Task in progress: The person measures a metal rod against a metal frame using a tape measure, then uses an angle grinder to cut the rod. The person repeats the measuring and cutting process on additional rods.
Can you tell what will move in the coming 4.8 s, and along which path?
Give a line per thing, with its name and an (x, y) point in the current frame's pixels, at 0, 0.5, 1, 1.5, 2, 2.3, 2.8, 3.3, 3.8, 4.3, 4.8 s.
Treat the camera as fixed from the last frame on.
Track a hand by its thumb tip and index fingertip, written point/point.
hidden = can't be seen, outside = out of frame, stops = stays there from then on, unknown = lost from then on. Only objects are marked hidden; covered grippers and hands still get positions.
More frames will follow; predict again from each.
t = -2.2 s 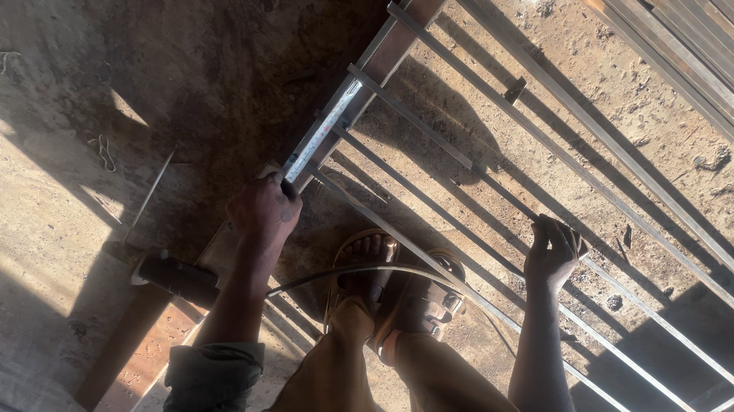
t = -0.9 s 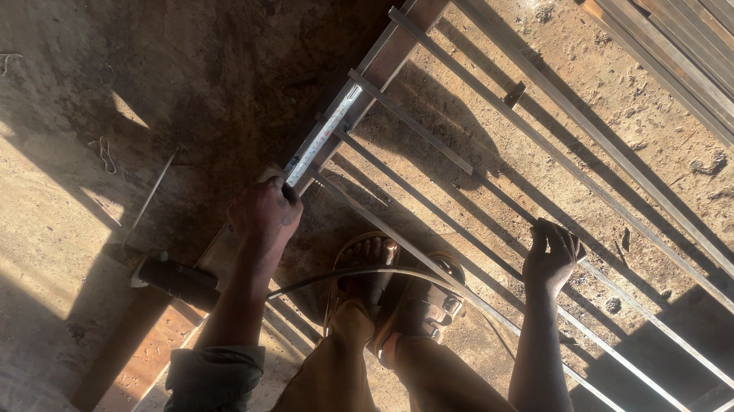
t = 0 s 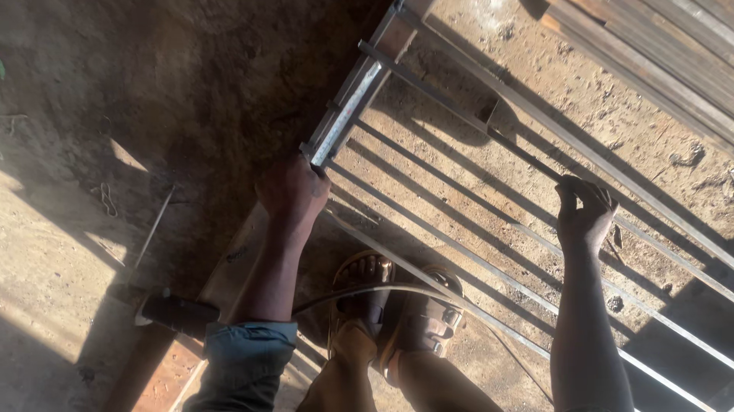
tape measure: (315, 167) (309, 177) (308, 178) (308, 178) (306, 178) (306, 178) (296, 182) (339, 122) (328, 127) (258, 259) (262, 249)
thin square metal rod: (562, 181) (553, 189) (552, 190) (553, 189) (553, 190) (554, 190) (556, 191) (559, 192) (558, 193) (541, 185) (541, 185)
thin square metal rod: (518, 287) (518, 287) (518, 287) (518, 287) (518, 287) (518, 287) (518, 287) (518, 287) (518, 287) (505, 279) (499, 276)
left hand: (318, 170)/(311, 173) (311, 179)/(302, 185) (307, 178)/(299, 189) (306, 176)/(301, 186) (304, 175)/(299, 188) (305, 176)/(299, 187) (302, 181)/(296, 191) (343, 126)/(328, 123) (334, 131)/(321, 137) (261, 246)/(256, 249) (262, 240)/(258, 246)
right hand: (553, 163)/(555, 166) (548, 171)/(546, 177) (547, 174)/(547, 177) (546, 173)/(547, 177) (546, 174)/(546, 179) (546, 174)/(547, 179) (546, 176)/(548, 175) (546, 174)/(547, 172) (547, 174)/(559, 167) (447, 234)/(462, 222) (458, 229)/(461, 228)

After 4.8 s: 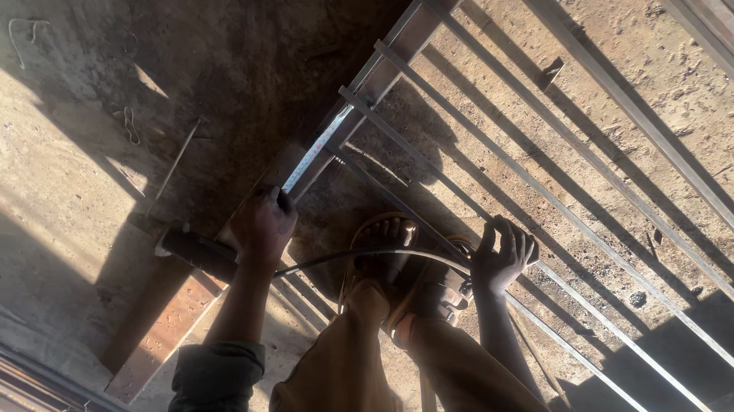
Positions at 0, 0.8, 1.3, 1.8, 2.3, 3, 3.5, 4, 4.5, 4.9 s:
tape measure: (282, 197) (282, 196) (282, 195) (282, 195) (294, 184) (306, 166) stops
left hand: (283, 188)/(279, 194) (282, 187)/(277, 190) (283, 188)/(277, 193) (282, 188)/(277, 193) (296, 178)/(295, 181) (306, 163)/(299, 168) stops
right hand: (491, 201)/(495, 201) (493, 203)/(493, 205) (492, 203)/(493, 205) (494, 201)/(493, 204) (517, 175)/(549, 162) (531, 159)/(530, 160) stops

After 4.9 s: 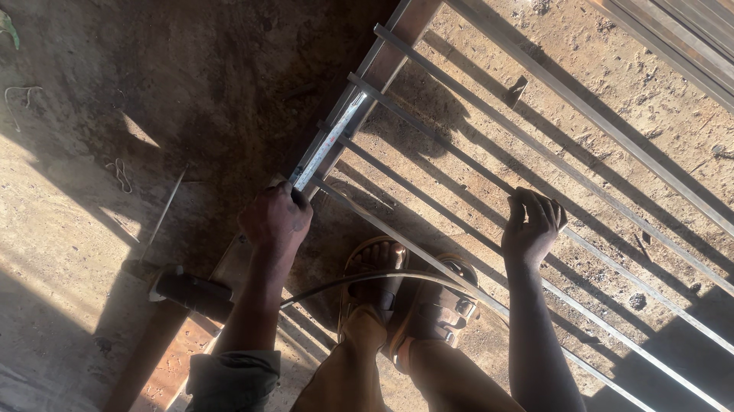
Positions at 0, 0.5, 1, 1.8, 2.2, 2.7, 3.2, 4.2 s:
tape measure: (296, 195) (296, 196) (297, 195) (296, 195) (291, 198) (316, 154) stops
left hand: (294, 194)/(288, 200) (294, 193)/(288, 199) (295, 193)/(288, 198) (295, 194)/(287, 200) (290, 195)/(285, 202) (318, 156)/(308, 166) (320, 151)/(308, 166) (318, 147)/(306, 161)
right hand: (511, 173)/(511, 174) (512, 173)/(510, 175) (512, 173)/(510, 175) (512, 174)/(510, 175) (502, 174)/(519, 167) (544, 141)/(551, 136) (549, 137)/(550, 139) (550, 136)/(552, 138)

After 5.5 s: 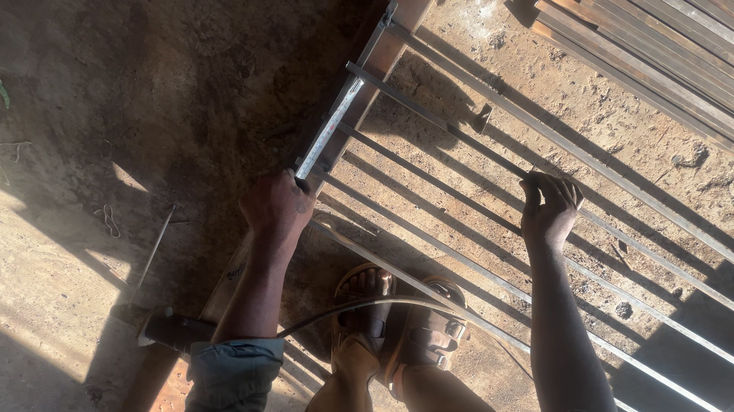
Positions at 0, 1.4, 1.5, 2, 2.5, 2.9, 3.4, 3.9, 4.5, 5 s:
tape measure: (299, 182) (292, 187) (299, 178) (329, 137) (329, 136) (333, 137) (334, 137) (335, 137) (334, 136) (329, 136)
left hand: (303, 179)/(292, 193) (295, 180)/(289, 194) (307, 171)/(294, 188) (326, 145)/(315, 148) (335, 141)/(316, 143) (334, 141)/(319, 141) (334, 139)/(321, 135) (335, 135)/(323, 133) (335, 139)/(323, 138) (333, 136)/(320, 145)

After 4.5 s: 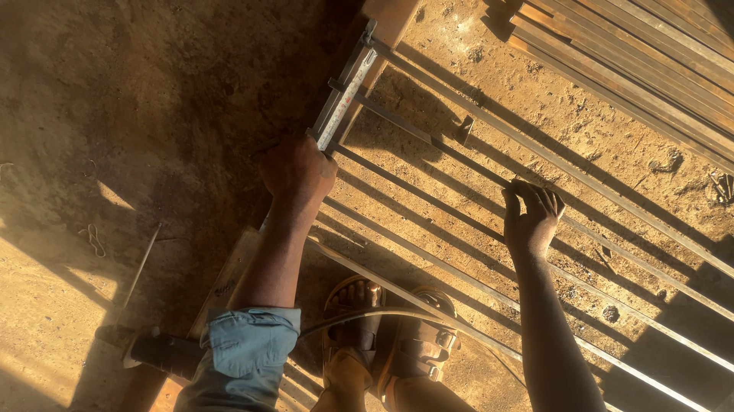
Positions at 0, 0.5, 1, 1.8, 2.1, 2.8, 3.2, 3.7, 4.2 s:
tape measure: (320, 150) (314, 150) (246, 279) (260, 278) (260, 277) (260, 277) (260, 278) (255, 279) (274, 241)
left hand: (320, 152)/(309, 152) (318, 150)/(306, 159) (251, 268)/(248, 274) (261, 271)/(256, 277) (261, 271)/(255, 278) (262, 271)/(256, 279) (260, 271)/(256, 279) (259, 270)/(257, 277) (273, 240)/(269, 246)
right hand: (500, 169)/(504, 167) (499, 169)/(505, 167) (479, 232)/(491, 214) (443, 248)/(446, 247) (443, 248)/(444, 247) (445, 248)/(445, 247) (445, 248)/(444, 247) (449, 241)/(473, 226) (459, 195)/(466, 191)

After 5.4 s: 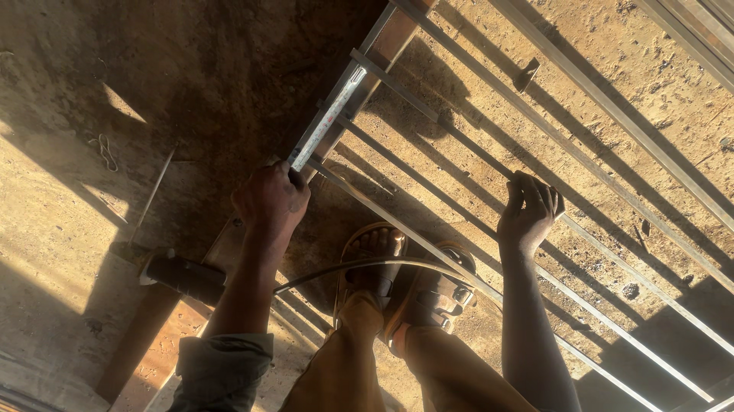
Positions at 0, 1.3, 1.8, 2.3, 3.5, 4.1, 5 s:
tape measure: (294, 175) (281, 192) hidden hidden hidden hidden hidden
thin square metal rod: (550, 207) (555, 209) (580, 225) (580, 225) (580, 225) (551, 204) (549, 216)
thin square metal rod: (583, 156) (583, 156) (583, 156) (583, 156) (648, 106) (638, 88) (623, 60)
thin square metal rod: (517, 255) (517, 255) (537, 265) (543, 264) (664, 84) (666, 57) (670, 16)
left hand: (291, 172)/(287, 180) (265, 148)/(283, 149) (344, 160)/(333, 115) (364, 140)/(353, 123) outside (407, 111)/(410, 78) (436, 121)/(435, 99)
right hand: (514, 153)/(510, 150) (509, 155)/(513, 148) (531, 266)/(555, 252) (569, 269)/(572, 265) outside (594, 247)/(599, 237) (602, 247)/(602, 247)

